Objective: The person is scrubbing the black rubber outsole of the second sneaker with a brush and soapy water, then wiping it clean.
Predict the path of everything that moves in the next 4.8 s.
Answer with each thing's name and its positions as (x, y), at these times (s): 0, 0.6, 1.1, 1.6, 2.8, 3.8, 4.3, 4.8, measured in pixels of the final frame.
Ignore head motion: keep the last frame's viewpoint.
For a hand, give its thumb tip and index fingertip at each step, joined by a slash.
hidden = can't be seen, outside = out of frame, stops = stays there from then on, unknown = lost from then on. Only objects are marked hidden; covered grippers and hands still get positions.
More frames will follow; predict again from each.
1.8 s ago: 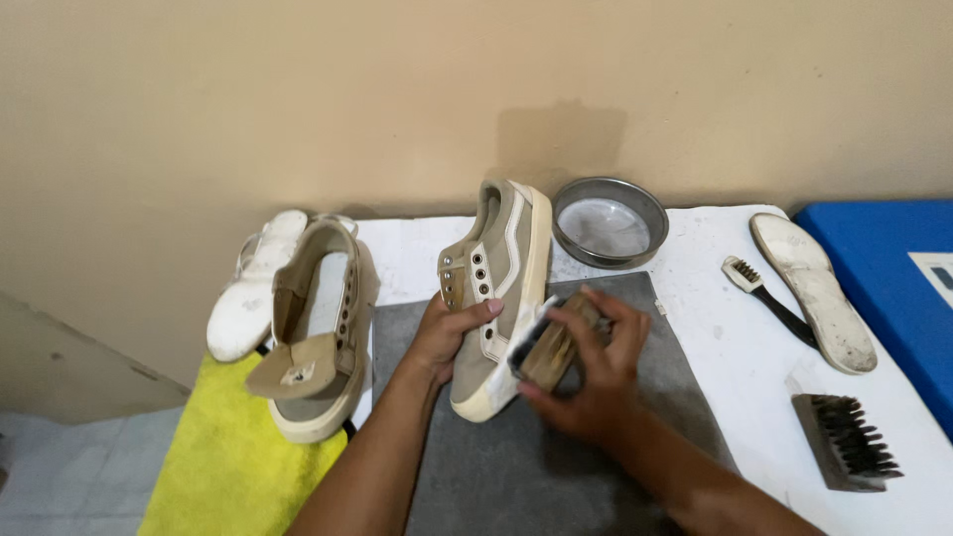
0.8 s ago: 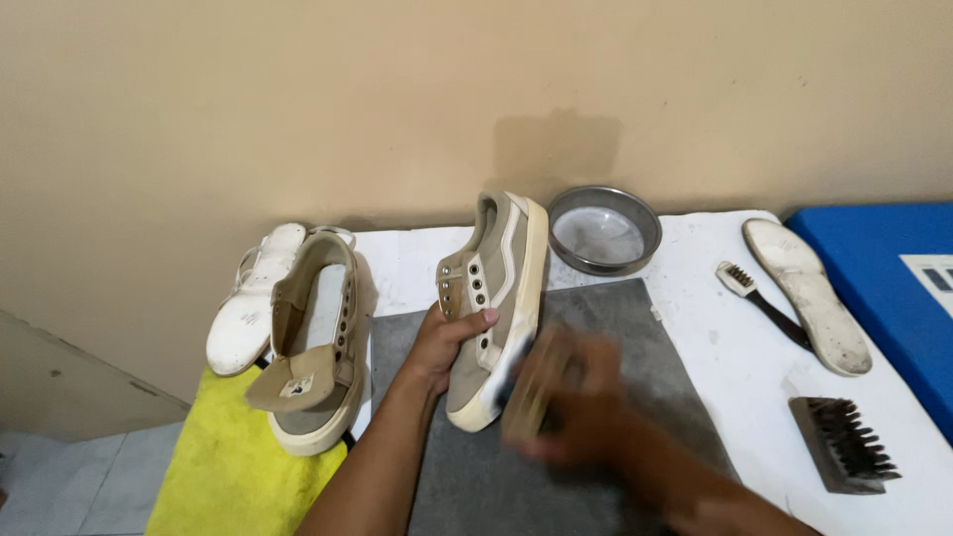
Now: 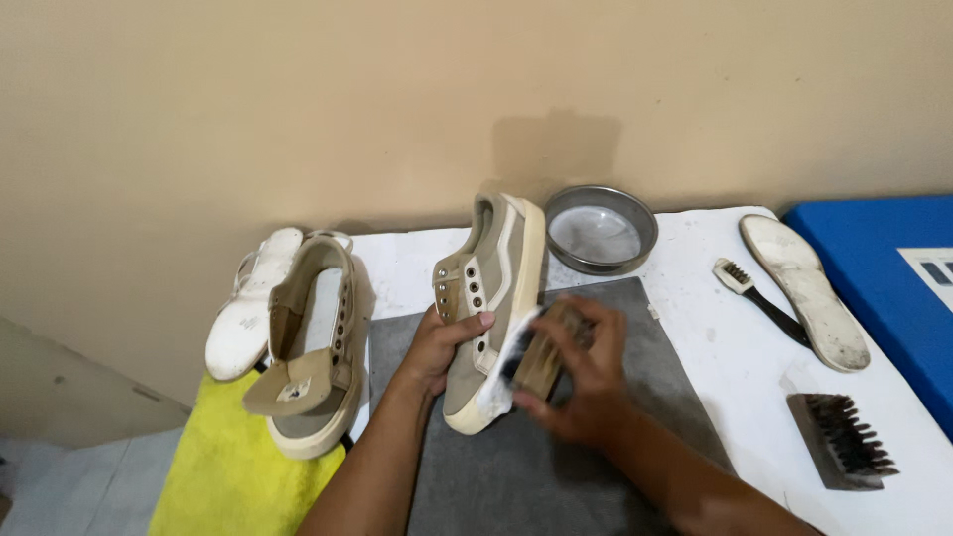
wooden scrub brush with black bristles: (539, 353) (533, 377) (534, 381) (540, 364) (534, 366) (537, 356) stops
right hand: (507, 395)/(534, 326) (503, 422)/(524, 344) (511, 429)/(523, 360) (510, 410)/(532, 335) (507, 416)/(522, 347) (507, 396)/(525, 340) (506, 408)/(524, 347) (511, 405)/(528, 345)

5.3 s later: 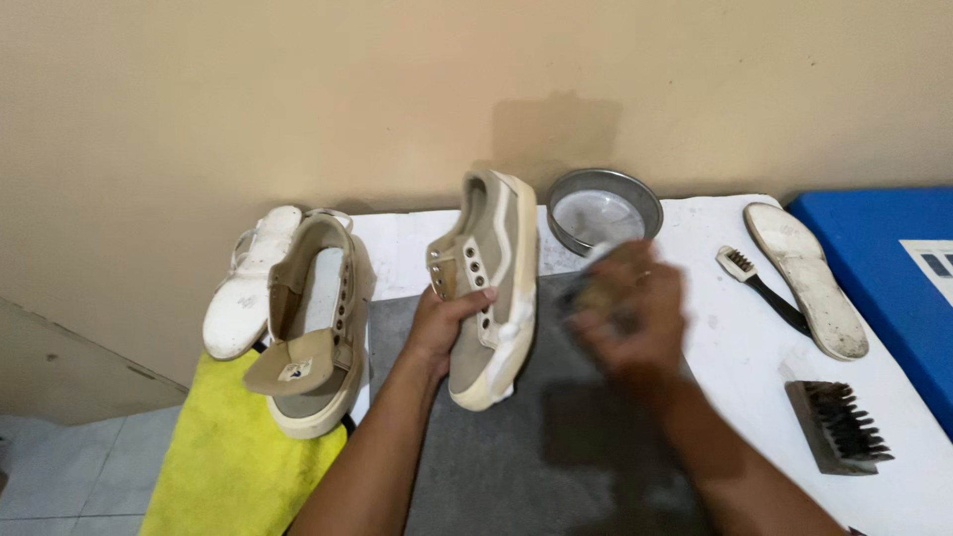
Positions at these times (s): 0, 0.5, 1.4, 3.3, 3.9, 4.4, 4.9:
beige sneaker with white stripe: (487, 286) (491, 288) (494, 291) (513, 309) (512, 308) (512, 310) (521, 314)
wooden scrub brush with black bristles: (600, 286) (731, 249) (712, 289) (707, 295) stops
gray cloth: (546, 417) (546, 417) (546, 417) (543, 428) (511, 426) (511, 431) (516, 434)
left hand: (501, 296)/(487, 274) (501, 293)/(488, 272) (507, 293)/(493, 274) (514, 324)/(509, 287) (521, 322)/(515, 288) (527, 322)/(516, 288) (532, 325)/(520, 287)
right hand: (574, 317)/(610, 291) (815, 234)/(738, 235) (685, 308)/(743, 266) (656, 508)/(659, 472) (542, 387)/(535, 393) (552, 419)/(552, 443) (531, 459)/(527, 445)

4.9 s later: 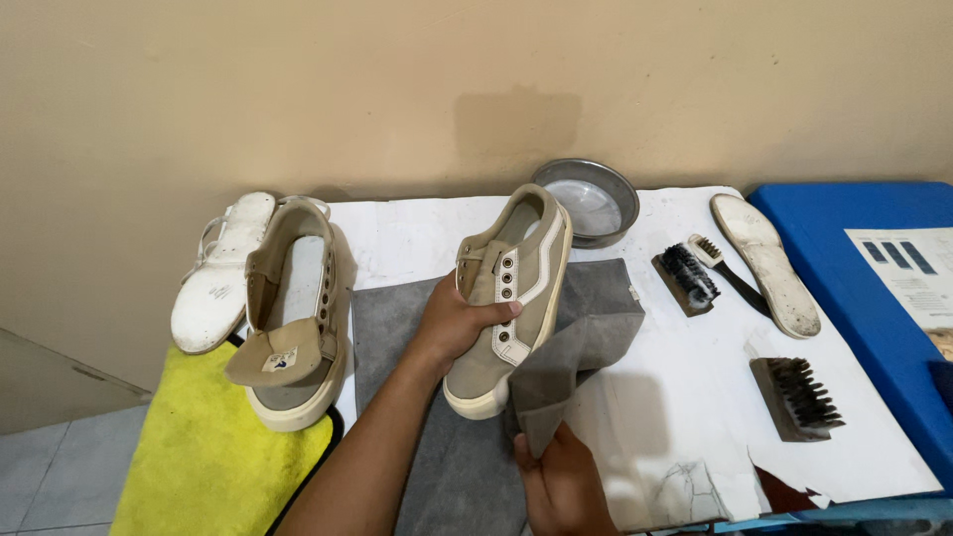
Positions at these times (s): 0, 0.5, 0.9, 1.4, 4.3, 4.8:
beige sneaker with white stripe: (508, 299) (502, 295) (502, 296) (503, 294) (485, 285) (487, 284)
gray cloth: (503, 417) (500, 417) (497, 419) (498, 419) (547, 408) (547, 408)
left hand: (520, 309)/(506, 273) (515, 302)/(498, 270) (515, 301)/(496, 264) (515, 303)/(495, 269) (501, 275)/(480, 260) (503, 275)/(472, 258)
right hand: (520, 441)/(514, 428) (544, 454)/(551, 482) (569, 415)/(575, 382) (532, 394)/(527, 393) unknown

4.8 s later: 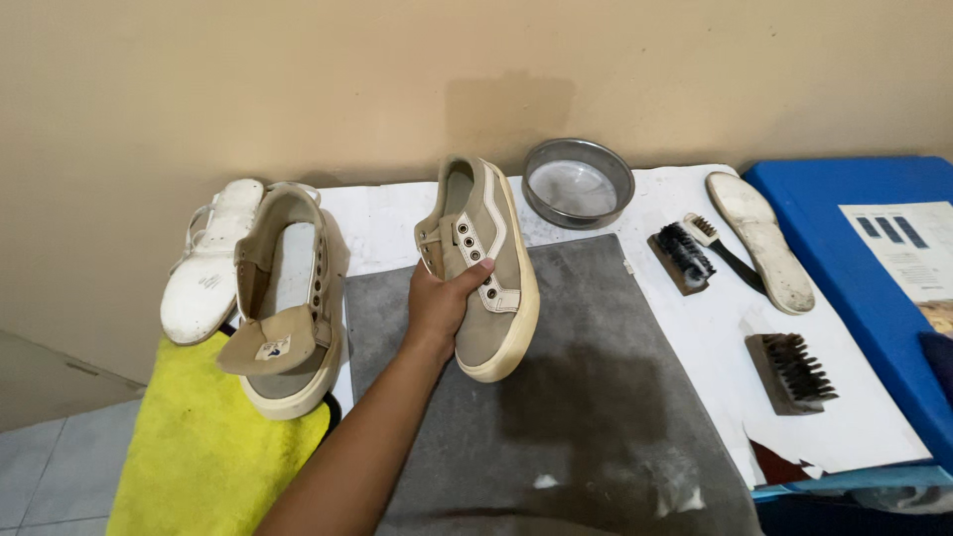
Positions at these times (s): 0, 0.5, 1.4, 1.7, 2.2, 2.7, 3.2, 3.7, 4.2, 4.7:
beige sneaker with white stripe: (484, 268) (464, 298) (475, 304) (476, 317) (482, 308) (477, 314) (473, 317) (535, 316) (527, 314) (507, 338)
wooden scrub brush with black bristles: (681, 258) (681, 258) (681, 258) (681, 258) (681, 258) (681, 258) (681, 258) (681, 258) (689, 247) (660, 186)
left hand: (499, 258)/(468, 242) (476, 295)/(432, 277) (494, 295)/(425, 271) (434, 312)/(439, 264) (447, 273)/(467, 234) (513, 281)/(476, 262) (496, 300)/(475, 286) (528, 291)/(522, 277) (491, 274)/(504, 269) (486, 281)/(497, 278)

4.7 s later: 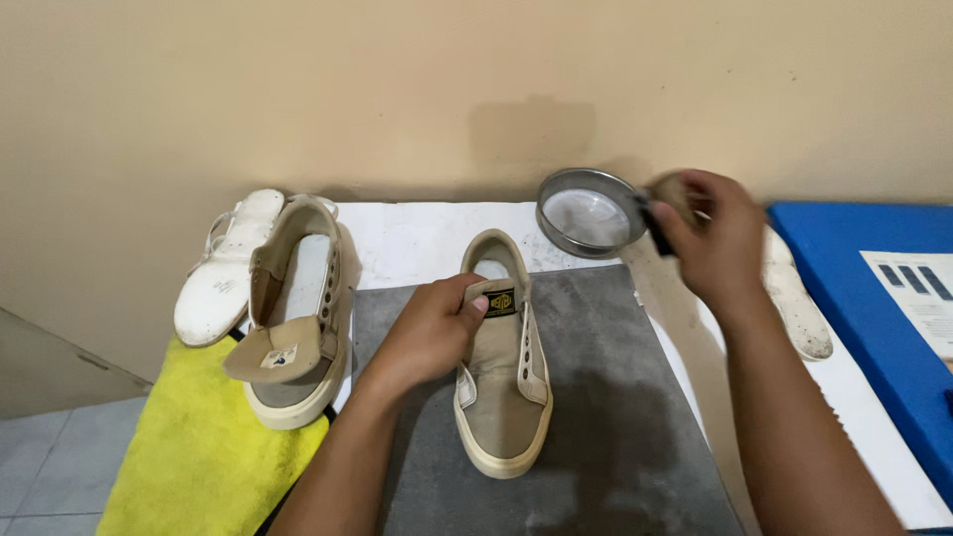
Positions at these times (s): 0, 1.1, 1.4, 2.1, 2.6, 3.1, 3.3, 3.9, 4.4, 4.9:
wooden scrub brush with black bristles: (667, 213) (588, 186) (597, 184) (629, 164) (606, 189) (599, 185) (596, 189) (639, 157) (610, 170) (595, 184)
left hand: (484, 298)/(496, 295) (485, 301)/(488, 306) (492, 296)/(485, 299) (468, 349)/(501, 286) (475, 332)/(476, 322) (476, 327)/(475, 323) (480, 326)/(475, 323) (469, 331)/(473, 311) (472, 340)/(469, 318) (468, 341)/(475, 317)
right hand: (656, 205)/(688, 172) (589, 186)/(600, 158) (603, 186)/(619, 155) (654, 163)/(658, 143) (614, 188)/(623, 161) (602, 197)/(621, 168) (602, 198)/(618, 164) (656, 160)/(665, 148) (618, 173)/(638, 139) (592, 189)/(614, 159)

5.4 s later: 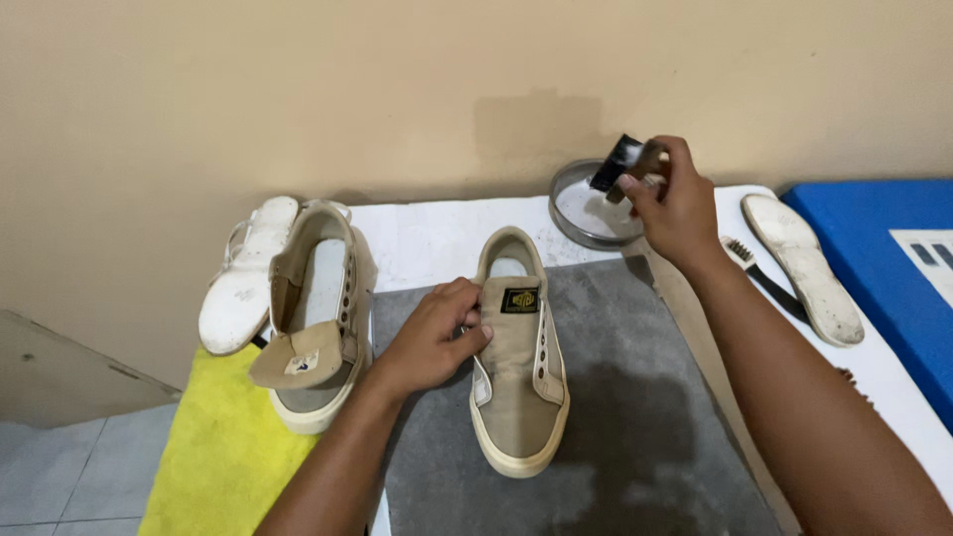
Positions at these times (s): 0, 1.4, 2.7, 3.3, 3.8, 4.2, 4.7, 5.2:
wooden scrub brush with black bristles: (625, 168) (519, 366) (504, 324) (518, 360) (522, 315) (513, 355) (525, 310) (517, 346)
left hand: (492, 337)/(489, 320) (484, 318)/(502, 313) (482, 303)/(479, 332) (484, 309)/(481, 338) (482, 306)/(483, 337) (481, 305)/(473, 338) (483, 306)/(480, 336) (483, 308)/(472, 339)
right hand: (625, 183)/(642, 158) (530, 434)/(504, 321) (506, 390)/(503, 285) (527, 396)/(513, 286) (520, 381)/(517, 275) (518, 387)/(513, 280) (526, 388)/(520, 280) (517, 396)/(504, 310)

